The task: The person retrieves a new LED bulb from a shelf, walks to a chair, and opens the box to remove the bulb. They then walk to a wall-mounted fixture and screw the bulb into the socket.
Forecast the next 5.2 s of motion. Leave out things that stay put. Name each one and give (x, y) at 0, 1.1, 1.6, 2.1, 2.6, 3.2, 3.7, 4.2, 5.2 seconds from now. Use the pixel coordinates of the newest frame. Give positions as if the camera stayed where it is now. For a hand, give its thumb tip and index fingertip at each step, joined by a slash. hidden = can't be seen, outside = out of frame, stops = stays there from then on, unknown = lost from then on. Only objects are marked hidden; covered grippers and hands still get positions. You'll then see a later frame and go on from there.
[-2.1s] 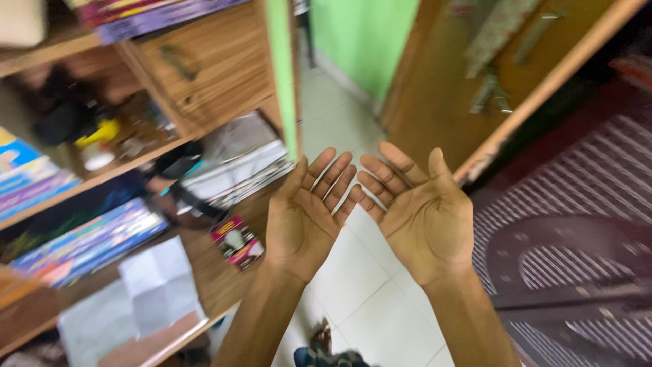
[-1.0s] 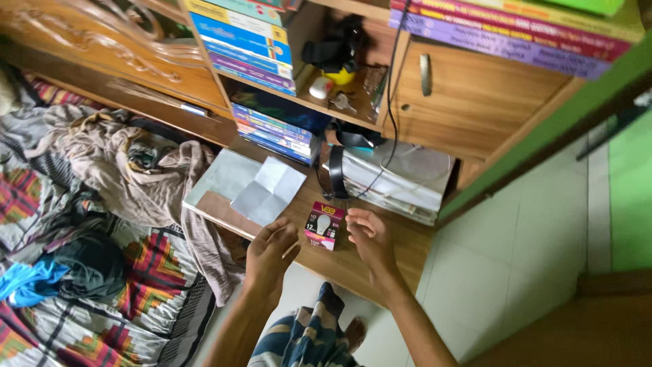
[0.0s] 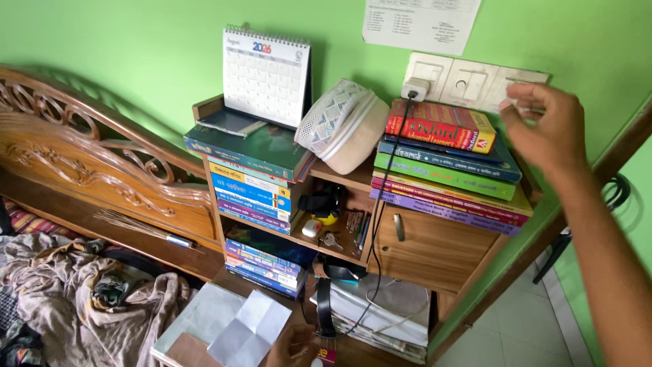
magenta LED bulb box: (325, 356) (312, 301) (393, 360) outside hidden hidden hidden hidden outside
left hand: (316, 344)/(310, 326) (284, 319)/(281, 316) outside/(357, 341) outside unknown
right hand: (503, 104)/(509, 92) (311, 322)/(321, 284) outside/(428, 351) outside unknown

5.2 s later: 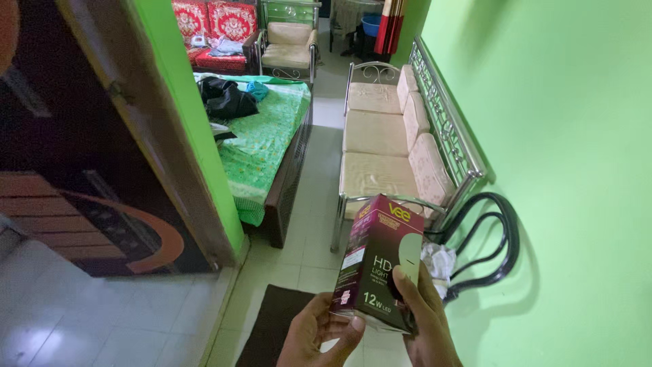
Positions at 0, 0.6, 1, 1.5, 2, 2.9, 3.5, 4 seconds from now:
magenta LED bulb box: (380, 265) (370, 145) (357, 107) (330, 70) (334, 56) (337, 19) (335, 4) outside
left hand: (362, 317)/(353, 298) (354, 166)/(344, 157) (338, 125)/(335, 123) (312, 81)/(313, 82) (321, 66)/(321, 70) (330, 20)/(328, 27) (330, 0)/(327, 7) outside/(327, 2)
right hand: (401, 272)/(395, 247) (386, 143)/(381, 136) (367, 100)/(366, 95) (331, 65)/(342, 64) (336, 51)/(342, 52) (338, 15)/(344, 18) (337, 6)/(340, 9) outside

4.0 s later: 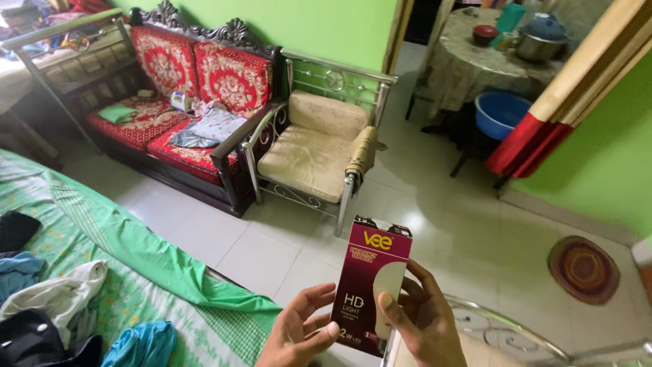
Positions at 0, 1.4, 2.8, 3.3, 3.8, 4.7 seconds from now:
magenta LED bulb box: (371, 285) (336, 70) (320, 116) (322, 140) (321, 135) (328, 140)
left hand: (338, 324)/(334, 284) (332, 75)/(321, 79) (305, 114)/(307, 114) (312, 148)/(312, 142) (312, 147)/(312, 138) (315, 152)/(317, 139)
right hand: (384, 301)/(399, 262) (341, 74)/(338, 72) (325, 122)/(330, 125) (320, 146)/(328, 143) (322, 141)/(328, 137) (326, 149)/(333, 145)

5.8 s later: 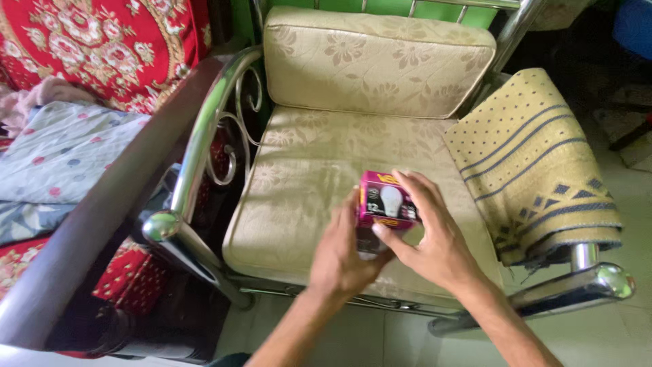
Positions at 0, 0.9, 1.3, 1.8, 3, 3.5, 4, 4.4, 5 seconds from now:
magenta LED bulb box: (386, 209) (371, 221) (366, 226) (368, 218) (381, 206) (379, 213) (390, 214) (406, 221) (405, 220)
left hand: (391, 253)/(352, 192) (377, 256)/(378, 194) (371, 261)/(373, 203) (362, 245)/(347, 189) (369, 228)/(350, 211) (344, 202)/(348, 216) (361, 210)/(343, 179) (394, 242)/(387, 197) (399, 250)/(386, 196)
right hand: (381, 232)/(404, 172) (388, 238)/(415, 188) (381, 246)/(397, 202) (435, 205)/(442, 178) (387, 228)/(401, 184) (421, 208)/(420, 182) (408, 215)/(409, 201) (399, 234)/(414, 214) (406, 227)/(410, 207)

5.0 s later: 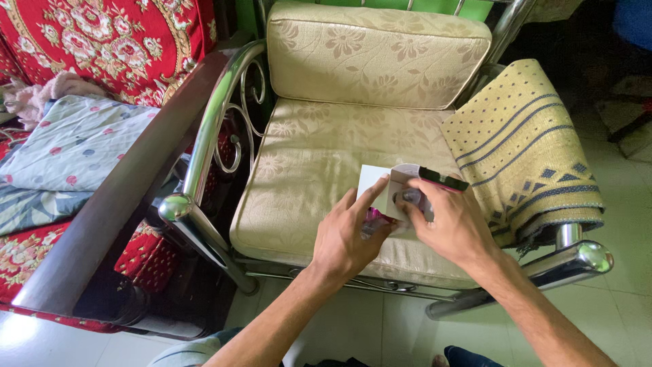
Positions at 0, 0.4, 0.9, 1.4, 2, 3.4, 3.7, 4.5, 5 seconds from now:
magenta LED bulb box: (401, 200) (403, 197) (393, 195) (397, 171) outside hidden hidden hidden hidden
left hand: (394, 228)/(383, 176) (399, 233)/(387, 175) (394, 227)/(375, 178) (402, 197)/(379, 141) outside unknown
right hand: (402, 206)/(407, 188) (411, 205)/(415, 178) (396, 208)/(399, 185) (397, 185)/(402, 160) outside unknown

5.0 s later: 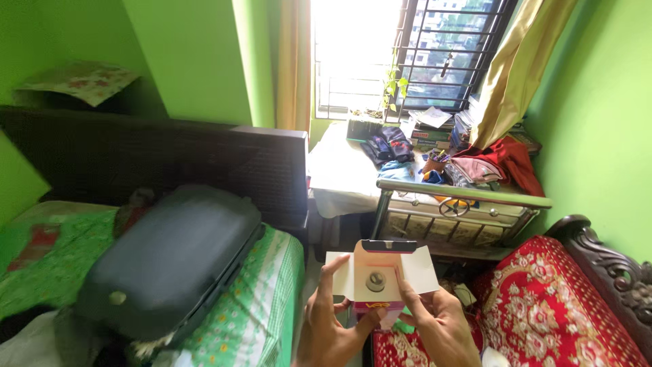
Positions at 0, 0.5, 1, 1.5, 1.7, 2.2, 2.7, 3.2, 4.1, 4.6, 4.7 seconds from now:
magenta LED bulb box: (379, 283) (354, 173) (347, 138) (345, 135) (344, 138) (332, 129) (335, 122) (335, 114) stops
small whitish plastic piece: hidden hidden hidden hidden hidden hidden hidden hidden (354, 114) (358, 146) (359, 144)
left hand: (386, 310)/(348, 255) (350, 172)/(337, 152) (344, 129)/(335, 122) (337, 130)/(332, 126) (333, 133)/(332, 130) (328, 122)/(328, 114) (329, 119)/(328, 107) stops
right hand: (404, 283)/(398, 286) (375, 176)/(370, 180) (365, 142)/(362, 145) (361, 133)/(357, 138) (358, 137)/(354, 142) (346, 134)/(342, 138) (347, 128)/(344, 131) (340, 110)/(341, 108) (351, 114)/(355, 114) (356, 146)/(359, 143) (357, 146)/(360, 143)

